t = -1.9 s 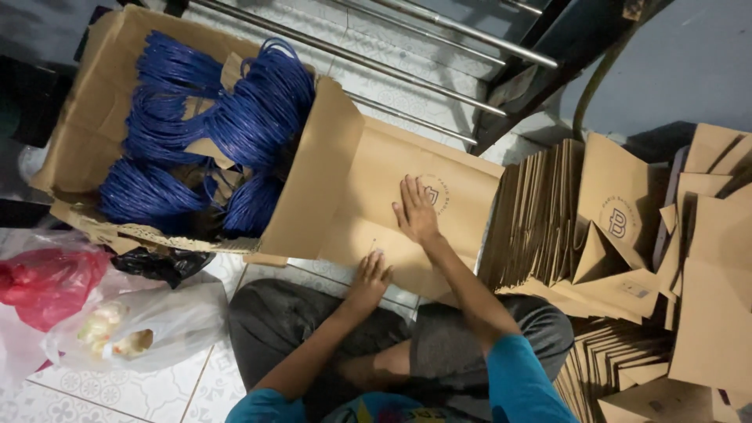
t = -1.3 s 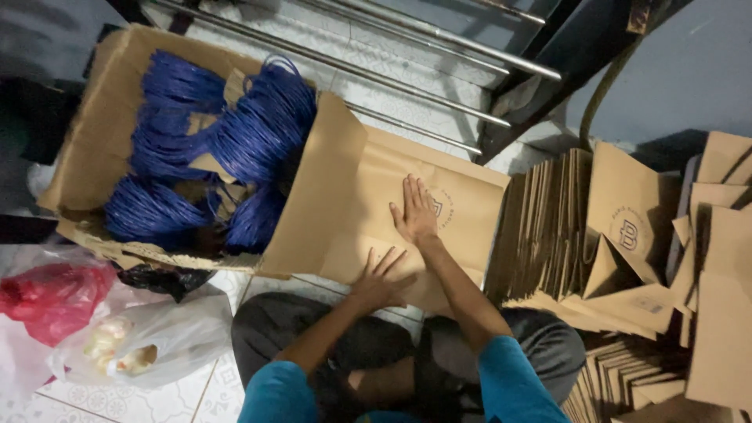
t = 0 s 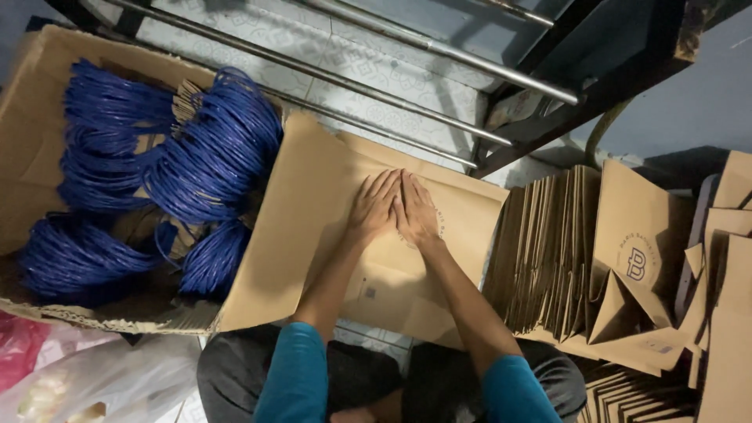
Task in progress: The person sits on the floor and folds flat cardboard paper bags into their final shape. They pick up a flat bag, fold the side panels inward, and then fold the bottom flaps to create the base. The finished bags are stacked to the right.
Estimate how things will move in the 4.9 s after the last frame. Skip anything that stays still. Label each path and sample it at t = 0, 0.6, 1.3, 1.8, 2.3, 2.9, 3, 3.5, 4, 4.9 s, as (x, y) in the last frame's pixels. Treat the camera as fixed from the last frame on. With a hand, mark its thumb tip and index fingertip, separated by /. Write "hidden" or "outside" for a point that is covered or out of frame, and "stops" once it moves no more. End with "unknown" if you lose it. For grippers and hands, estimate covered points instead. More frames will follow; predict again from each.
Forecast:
brown paper bag with logo: (405, 243) (408, 238) (414, 241) (415, 240) (413, 239) (414, 246) (413, 243) (408, 246) (388, 243) (658, 243)
left hand: (395, 201)/(400, 175) (359, 168)/(348, 147) (390, 192)/(387, 164) (382, 187)/(381, 169) (410, 200)/(404, 171) (412, 205)/(406, 176) (412, 206)/(406, 176) (423, 247)/(423, 212) (419, 330)/(415, 292) (482, 343)/(478, 304)
right hand: (396, 197)/(403, 171) (388, 200)/(398, 174) (399, 198)/(404, 175) (398, 198)/(404, 175) (424, 204)/(437, 179) (477, 215)/(502, 202) (479, 214)/(508, 204) (454, 210)/(481, 192) (453, 198)/(459, 193) (625, 339)/(682, 336)

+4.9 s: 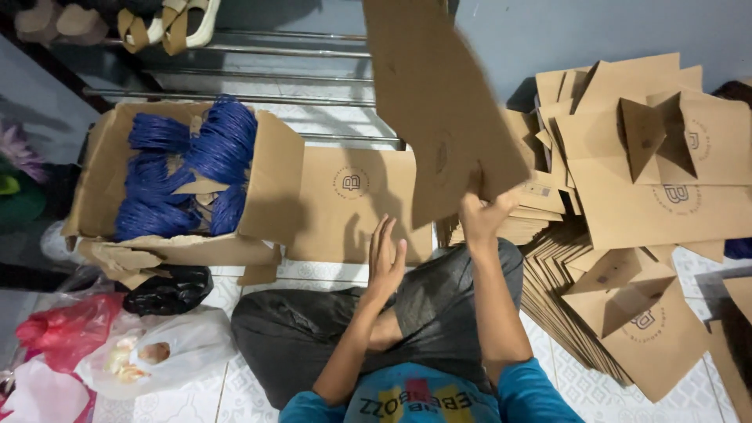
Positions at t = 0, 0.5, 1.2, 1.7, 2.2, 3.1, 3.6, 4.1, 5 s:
brown paper bag with logo: (449, 112) (395, 151) (397, 144) (396, 144) (406, 152) (413, 222) (428, 276) (425, 232) (404, 207)
left hand: (403, 241)/(395, 219) (422, 230)/(399, 182) (419, 203)/(413, 171) (410, 209)/(402, 179) (396, 196)/(408, 178) (379, 187)/(363, 164) (370, 286)/(355, 287) (340, 245)/(334, 238) (299, 224)/(278, 212)
right hand: (474, 186)/(490, 161) (420, 211)/(430, 196) (427, 177)/(410, 157) (415, 184)/(415, 171) (437, 188)/(428, 187) (466, 187)/(471, 181) (481, 221)/(478, 227) (505, 204)/(497, 205) (502, 181)/(516, 146)

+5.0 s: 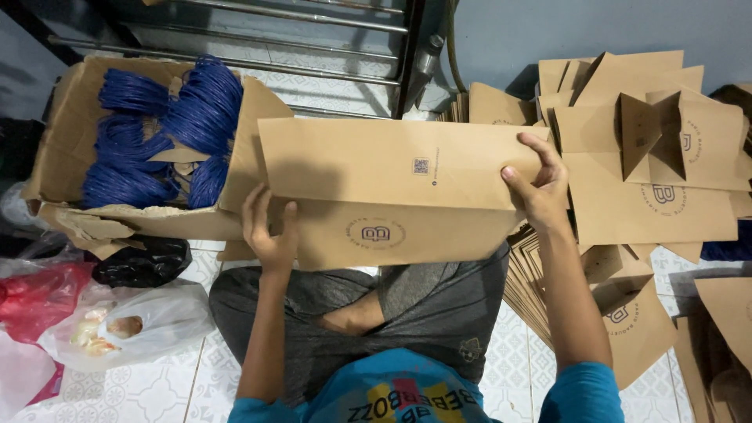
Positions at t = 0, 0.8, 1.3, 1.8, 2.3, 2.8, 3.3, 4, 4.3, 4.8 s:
brown paper bag with logo: (402, 190) (397, 206) (387, 208) (370, 210) (358, 213) (459, 130) (428, 174) (400, 182) (392, 184) (381, 182)
left hand: (291, 203)/(268, 188) (311, 208)/(262, 176) (288, 206)/(241, 163) (308, 205)/(288, 189) (270, 210)/(249, 156) (318, 243)/(310, 188) (376, 225)/(364, 192) (345, 190)/(346, 180) (342, 181)/(334, 174) (328, 174)/(324, 168)
right hand: (505, 169)/(523, 133) (497, 184)/(527, 124) (501, 179)/(537, 115) (419, 224)/(441, 180) (408, 213)/(415, 202) (496, 151)/(504, 139) (469, 185)/(471, 174) (442, 185)/(445, 172) (455, 184)/(438, 175) (405, 200)/(414, 201)

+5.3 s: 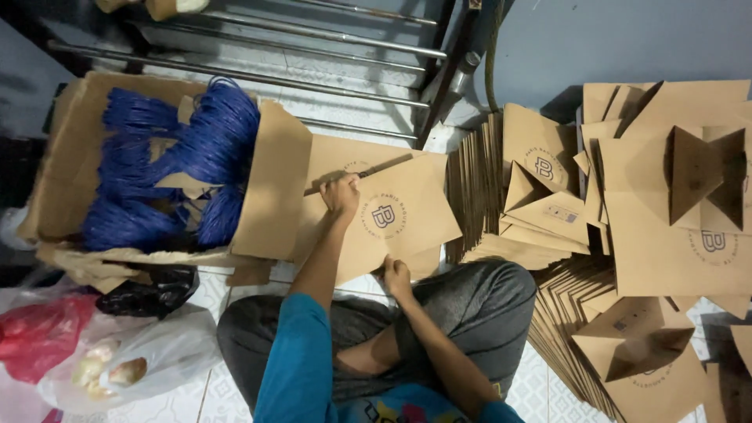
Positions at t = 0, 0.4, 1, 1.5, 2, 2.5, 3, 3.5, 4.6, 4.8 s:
brown paper bag with logo: (382, 219) (380, 215) (375, 216) (361, 226) (358, 226) (358, 244) (362, 249) (428, 223) (406, 227) (407, 222)
left hand: (354, 182)/(358, 180) (369, 185)/(361, 178) (366, 197)/(362, 185) (357, 234)/(344, 205) (310, 241)/(283, 220) (309, 224)/(294, 205) (315, 227)/(300, 209) (332, 208)/(311, 210) (353, 206)/(333, 191) (341, 201)/(336, 188)
right hand: (386, 252)/(383, 264) (381, 249)/(374, 269) (356, 219)/(350, 207) (360, 227)/(366, 199) (397, 201)/(419, 181) (358, 208)/(358, 197) (351, 211)/(364, 211) (446, 213)/(437, 187) (468, 208)/(494, 201) (474, 203)/(500, 202)

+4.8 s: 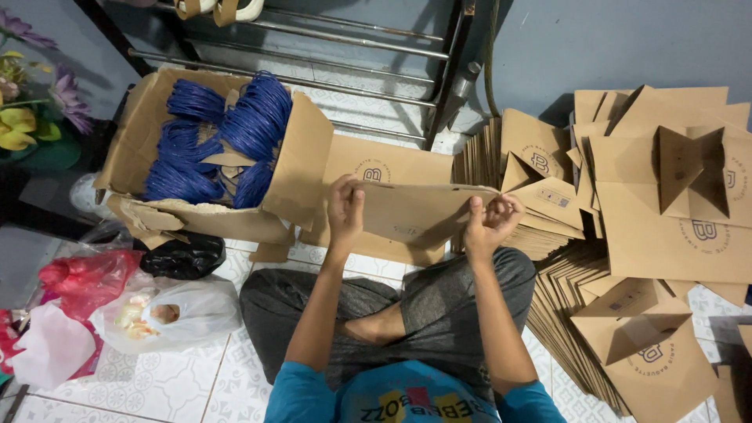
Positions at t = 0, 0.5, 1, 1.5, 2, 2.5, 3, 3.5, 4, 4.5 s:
brown paper bag with logo: (419, 211) (422, 213) (419, 220) (416, 223) (418, 220) (406, 265) (393, 250) stops
left hand: (362, 191)/(358, 181) (368, 201)/(368, 200) (361, 200)/(342, 179) (355, 199)/(348, 191) (357, 164)/(355, 160) (360, 187)/(360, 185) (350, 186)/(352, 185) (361, 193)/(360, 190) (368, 200)/(369, 186) (368, 196)/(373, 179)
right hand: (479, 195)/(502, 195) (493, 197)/(499, 203) (486, 195)/(496, 193) (484, 196)/(493, 186) (491, 164)/(497, 156) (437, 183)/(434, 190) (423, 177)/(423, 178) (423, 175)/(427, 168) (407, 185)/(405, 170) (402, 190)/(401, 174)

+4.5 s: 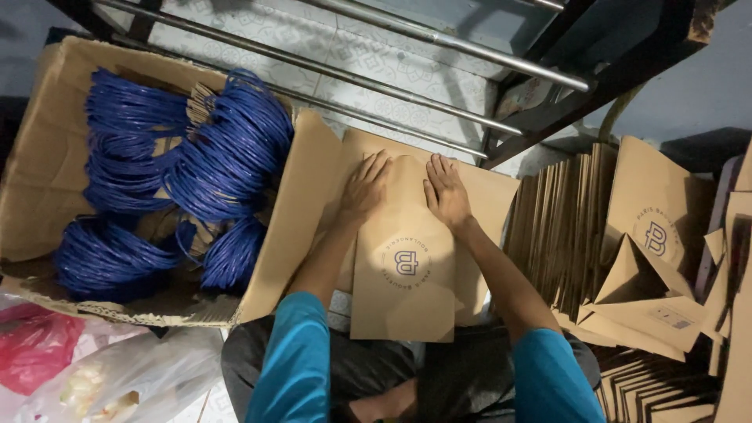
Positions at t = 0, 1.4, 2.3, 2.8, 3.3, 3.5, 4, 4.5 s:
brown paper bag with logo: (405, 247) (403, 240) (402, 232) (399, 231) (395, 227) (395, 221) (397, 228) (405, 236)
left hand: (382, 181)/(391, 162) (388, 186)/(394, 161) (391, 239)/(391, 211) (382, 279)/(382, 250) (373, 300)/(376, 260) (371, 304)/(375, 259) (375, 308)/(375, 264) (360, 268)/(352, 244)
right hand: (424, 180)/(427, 160) (402, 179)/(413, 155) (399, 241)/(404, 212) (396, 257)/(401, 227) (394, 277)/(409, 252) (401, 296)/(405, 272) (410, 287)/(426, 283) (437, 266)/(444, 259)

